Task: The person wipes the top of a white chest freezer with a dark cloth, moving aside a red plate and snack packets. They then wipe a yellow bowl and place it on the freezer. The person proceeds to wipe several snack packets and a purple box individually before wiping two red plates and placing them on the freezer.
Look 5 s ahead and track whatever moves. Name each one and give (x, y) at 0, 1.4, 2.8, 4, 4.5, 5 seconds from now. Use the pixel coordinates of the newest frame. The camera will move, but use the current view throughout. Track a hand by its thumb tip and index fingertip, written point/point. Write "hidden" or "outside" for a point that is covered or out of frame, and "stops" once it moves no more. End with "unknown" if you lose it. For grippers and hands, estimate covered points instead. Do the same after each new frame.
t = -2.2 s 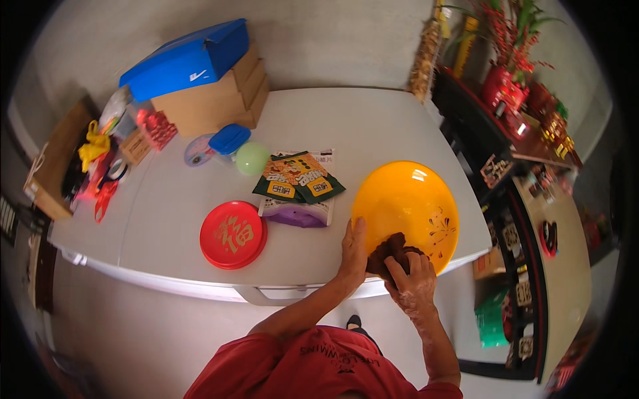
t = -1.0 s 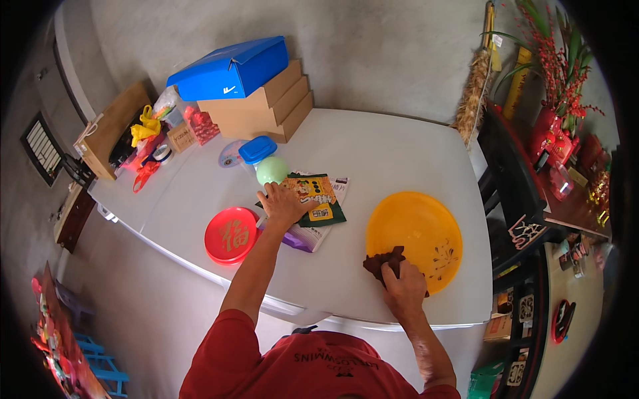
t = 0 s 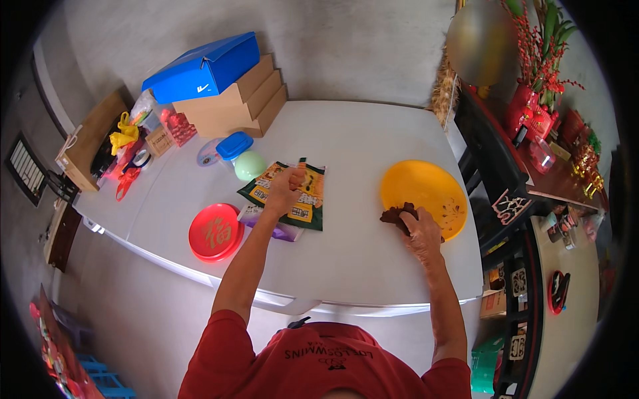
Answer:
dark brown cloth: (400, 216) (363, 235) (362, 253) (339, 309) (339, 309) (352, 230)
green and yellow snack packet: (304, 198) (336, 259) (354, 266) (346, 267) stops
left hand: (303, 194)/(303, 175) (345, 295)/(341, 259) (339, 290)/(340, 255) (353, 253)/(362, 239) (351, 250)/(358, 236) (349, 247)/(350, 232)
right hand: (402, 230)/(404, 218) (359, 250)/(358, 239) (361, 269)/(361, 254) (349, 321)/(344, 311) (341, 326)/(339, 319) (356, 242)/(355, 230)

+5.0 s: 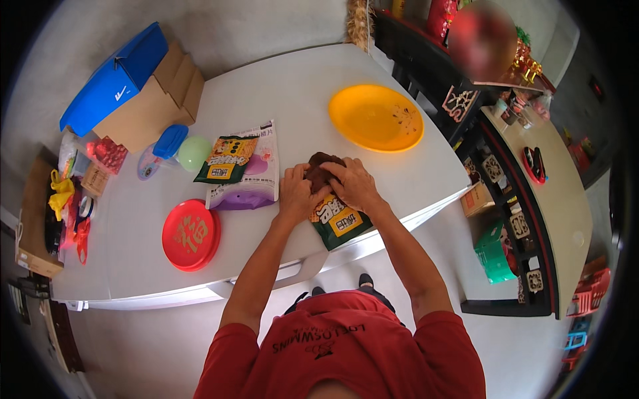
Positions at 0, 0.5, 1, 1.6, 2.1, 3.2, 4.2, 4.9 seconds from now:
dark brown cloth: (323, 170) (388, 228) (320, 196) (414, 160) (293, 193) (355, 201) (357, 173) (339, 218)
green and yellow snack packet: (334, 207) (334, 205) (327, 202) (327, 190) (334, 199) (323, 202) (329, 208) (321, 202)
left hand: (326, 189)/(320, 174) (331, 194)/(315, 165) (349, 245)/(343, 215) (304, 210)/(310, 203) (299, 212)/(303, 205) (290, 208)/(305, 200) (290, 206)/(307, 201) (283, 207)/(303, 201)
right hand: (332, 179)/(326, 168) (403, 236)/(391, 233) (335, 205)/(323, 196) (423, 173)/(418, 159) (305, 202)/(298, 193) (367, 215)/(355, 203) (373, 188)/(363, 173) (359, 229)/(347, 223)

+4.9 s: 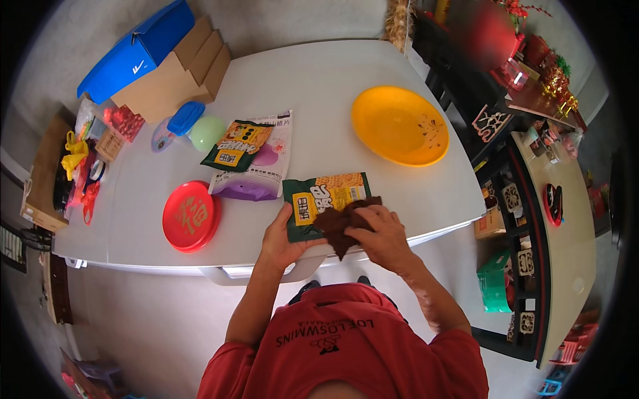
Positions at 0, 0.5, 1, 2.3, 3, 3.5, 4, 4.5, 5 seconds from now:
dark brown cloth: (342, 224) (349, 202) (429, 188) (433, 190) (452, 186) (327, 186) (408, 189) (370, 206) (328, 186)
green and yellow snack packet: (326, 204) (324, 210) (386, 135) (389, 125) stops
green and yellow snack packet: (239, 146) (239, 146) (239, 146) (240, 146) (341, 207) (351, 212) stops
left hand: (287, 203)/(309, 199) (298, 213)/(301, 199) (356, 135)/(353, 124) (232, 156)/(203, 152) (325, 201)/(321, 185) (316, 207)/(319, 203) (319, 206)/(321, 196) stops
right hand: (360, 240)/(349, 231) (360, 218)/(349, 206) (434, 209)/(432, 191) (445, 208)/(439, 190) (450, 188)/(449, 178) (331, 199)/(328, 192) (408, 206)/(409, 190) (373, 227)/(371, 210) (333, 200)/(332, 185)

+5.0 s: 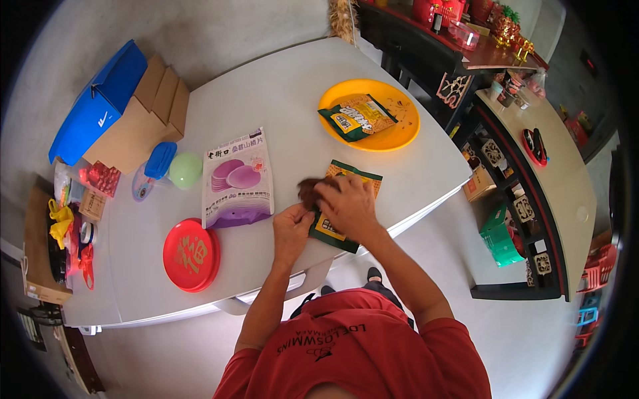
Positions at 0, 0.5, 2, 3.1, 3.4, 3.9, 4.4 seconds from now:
dark brown cloth: (316, 192) (365, 170) (399, 178) (339, 179) (401, 175) (315, 178) (410, 177)
left hand: (312, 211)/(315, 204) (313, 212)/(314, 204) (321, 192)/(304, 196) (296, 187)/(299, 181) (293, 187)/(296, 179) (296, 194)/(297, 184) (301, 194)/(302, 186)
right hand: (325, 204)/(319, 189) (366, 188)/(362, 174) (399, 197)/(393, 184) (339, 191)/(338, 182) (400, 188)/(403, 174) (321, 191)/(323, 177) (410, 189)/(408, 173)

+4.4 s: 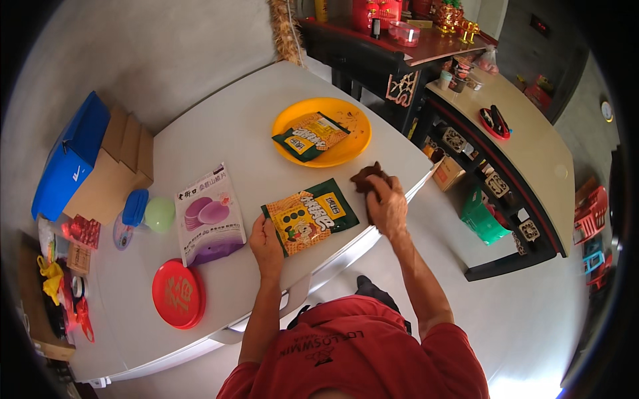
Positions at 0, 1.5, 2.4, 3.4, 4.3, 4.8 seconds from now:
dark brown cloth: (369, 183) (297, 251) (356, 187) (373, 179) (377, 174) (381, 170)
green and yellow snack packet: (310, 215) (310, 214) (309, 219) (323, 135) stops
purple and white snack pouch: (210, 215) (210, 215) (210, 215) (210, 215) (208, 215) (240, 217)
left hand: (269, 219)/(269, 212) (269, 221)/(273, 213) (273, 224)/(271, 216) (302, 146)/(294, 144) (235, 215)/(202, 214) (275, 252)/(248, 236)
right hand: (372, 195)/(367, 179) (308, 262)/(296, 257) (369, 199)/(360, 187) (386, 195)/(378, 178) (394, 186)/(383, 171) (391, 182)/(385, 167)

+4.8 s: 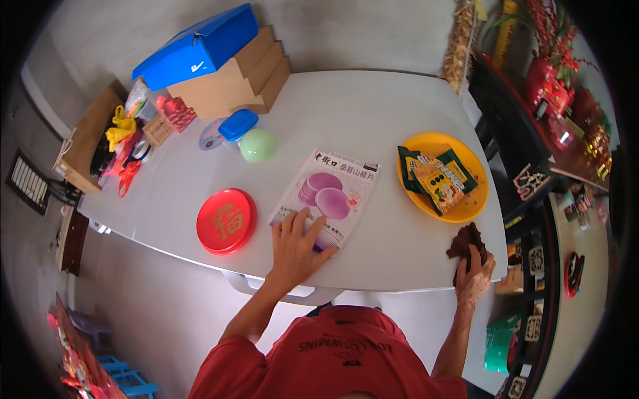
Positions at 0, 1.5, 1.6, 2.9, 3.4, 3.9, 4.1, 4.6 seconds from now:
dark brown cloth: (466, 245) (317, 184) (322, 179) (340, 237) (355, 231) (363, 245) (357, 239) (357, 241)
purple and white snack pouch: (326, 199) (331, 230) (331, 230) (322, 208) (314, 207) (320, 205) stops
left hand: (333, 249)/(321, 220) (322, 282)/(325, 255) (321, 281)/(326, 254) (327, 261)/(328, 229) (317, 268)/(321, 234) (326, 262)/(325, 228) (331, 260)/(326, 226) (328, 268)/(322, 226)
right hand: (465, 262)/(471, 246) (326, 194)/(319, 182) (332, 188)/(326, 176) (347, 262)/(345, 243) (357, 248)/(355, 229) (363, 258)/(367, 239) (352, 247)/(352, 231) (362, 237)/(366, 224)

